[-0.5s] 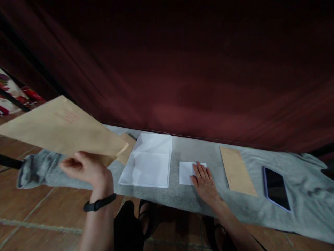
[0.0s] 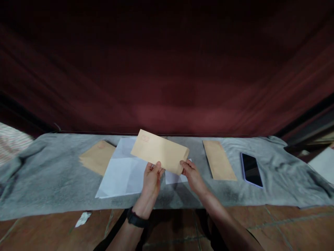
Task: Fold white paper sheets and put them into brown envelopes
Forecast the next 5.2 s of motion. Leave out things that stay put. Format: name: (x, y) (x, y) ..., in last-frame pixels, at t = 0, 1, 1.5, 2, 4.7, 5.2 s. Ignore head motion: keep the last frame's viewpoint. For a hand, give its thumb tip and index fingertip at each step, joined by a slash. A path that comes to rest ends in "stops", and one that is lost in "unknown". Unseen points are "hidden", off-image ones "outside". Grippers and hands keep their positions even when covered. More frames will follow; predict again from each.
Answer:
brown envelope: (160, 151) (168, 160) (177, 165) (179, 165) (179, 175) (168, 166)
left hand: (161, 162)/(158, 162) (177, 176)/(177, 160) (173, 178)/(175, 155) (176, 176)/(180, 156) (174, 183)/(188, 166) (167, 175)/(174, 156)
right hand: (181, 162)/(176, 158) (188, 164)/(184, 163) (190, 170)/(186, 168) (194, 165)/(190, 162) unknown

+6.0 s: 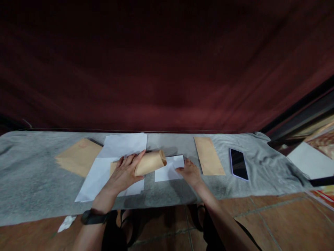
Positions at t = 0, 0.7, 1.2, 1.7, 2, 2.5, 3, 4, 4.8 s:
small folded white paper: (170, 169) (183, 152) (178, 158) (179, 160) (180, 159) (183, 160) (184, 158) hidden hidden
brown envelope: (141, 164) (140, 165) (139, 164) (143, 165) (146, 163) (156, 164) (160, 164) (163, 166) (166, 159)
left hand: (140, 174)/(144, 152) (140, 175)/(143, 152) (141, 174)/(144, 151) (145, 175)/(147, 151) (148, 176)/(150, 150) (159, 176)/(159, 151) (162, 176)/(163, 151) (162, 177)/(167, 153) (164, 172)/(167, 152)
right hand: (178, 169)/(183, 164) (193, 154)/(191, 152) (188, 159)/(185, 158) (188, 161)/(186, 162) (188, 158)/(186, 158) (183, 157)/(181, 158) (185, 155)/(183, 157) (179, 164)/(176, 166) (181, 160)/(180, 160)

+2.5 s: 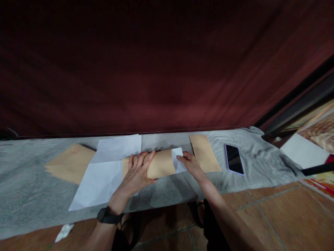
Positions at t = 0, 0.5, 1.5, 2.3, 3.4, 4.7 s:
brown envelope: (151, 165) (155, 165) (158, 166) (161, 160) (165, 152) (163, 164)
left hand: (155, 177)/(154, 152) (157, 177)/(158, 152) (158, 178)/(161, 154) (160, 173)/(161, 152) (165, 167)/(164, 163) (172, 150)/(173, 143)
right hand: (178, 157)/(177, 158) (180, 154)/(178, 156) (174, 163)/(171, 166) (177, 159)/(175, 160) (181, 161)/(178, 161) (167, 175)/(167, 162)

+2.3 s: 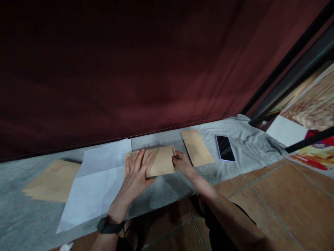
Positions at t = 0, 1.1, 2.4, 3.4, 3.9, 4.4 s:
brown envelope: (152, 162) (156, 153) (157, 165) stops
left hand: (154, 175)/(151, 154) (157, 169)/(156, 164) (164, 150)/(165, 142) (167, 195)/(168, 177) (159, 188)/(163, 186) (157, 185)/(161, 181)
right hand: (169, 158)/(168, 159) (173, 160)/(170, 160) (161, 175)/(160, 162) (172, 167)/(166, 170) (170, 185)/(169, 183) (171, 179)/(167, 178)

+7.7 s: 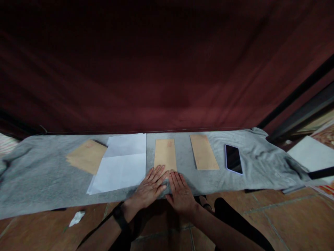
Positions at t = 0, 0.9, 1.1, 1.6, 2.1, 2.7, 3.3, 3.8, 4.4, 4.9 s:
brown envelope: (165, 158) (165, 157) (166, 154) (172, 156) (168, 159) stops
left hand: (164, 186)/(169, 173) (160, 173)/(153, 162) (166, 170)/(161, 159) (167, 170)/(162, 159) (159, 174)/(159, 166) (177, 151)/(178, 144) (173, 179)/(176, 166) (174, 199)/(172, 177) (167, 201)/(168, 181) (166, 188)/(166, 178)
right hand: (166, 195)/(168, 176) (169, 183)/(170, 176) (174, 175)/(172, 168) (169, 174)/(169, 178) (169, 185)/(165, 174) (165, 194)/(167, 175) (176, 191)/(172, 179) (174, 192)/(172, 177) (180, 195)/(177, 177) (180, 176)/(178, 171)

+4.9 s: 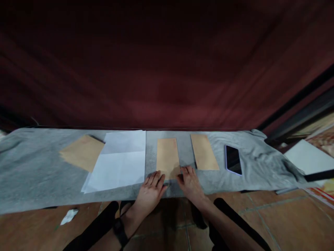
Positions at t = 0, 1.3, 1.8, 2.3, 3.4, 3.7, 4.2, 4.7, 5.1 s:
brown envelope: (168, 158) (166, 148) (166, 145) (171, 144) (203, 150) (201, 153) stops
left hand: (165, 188)/(165, 177) (167, 170)/(167, 168) (166, 168)/(164, 164) (171, 168)/(169, 165) (165, 171)/(167, 172) (165, 182)/(169, 182) (165, 182)/(170, 182) (153, 172)/(156, 171) (113, 160)/(102, 156)
right hand: (180, 176)/(178, 170) (173, 167)/(172, 168) (177, 163)/(179, 164) (180, 163)/(181, 166) (211, 166)/(216, 168) (212, 168)/(216, 168) (216, 175)/(215, 174) (165, 172)/(167, 172) (143, 168)/(145, 165)

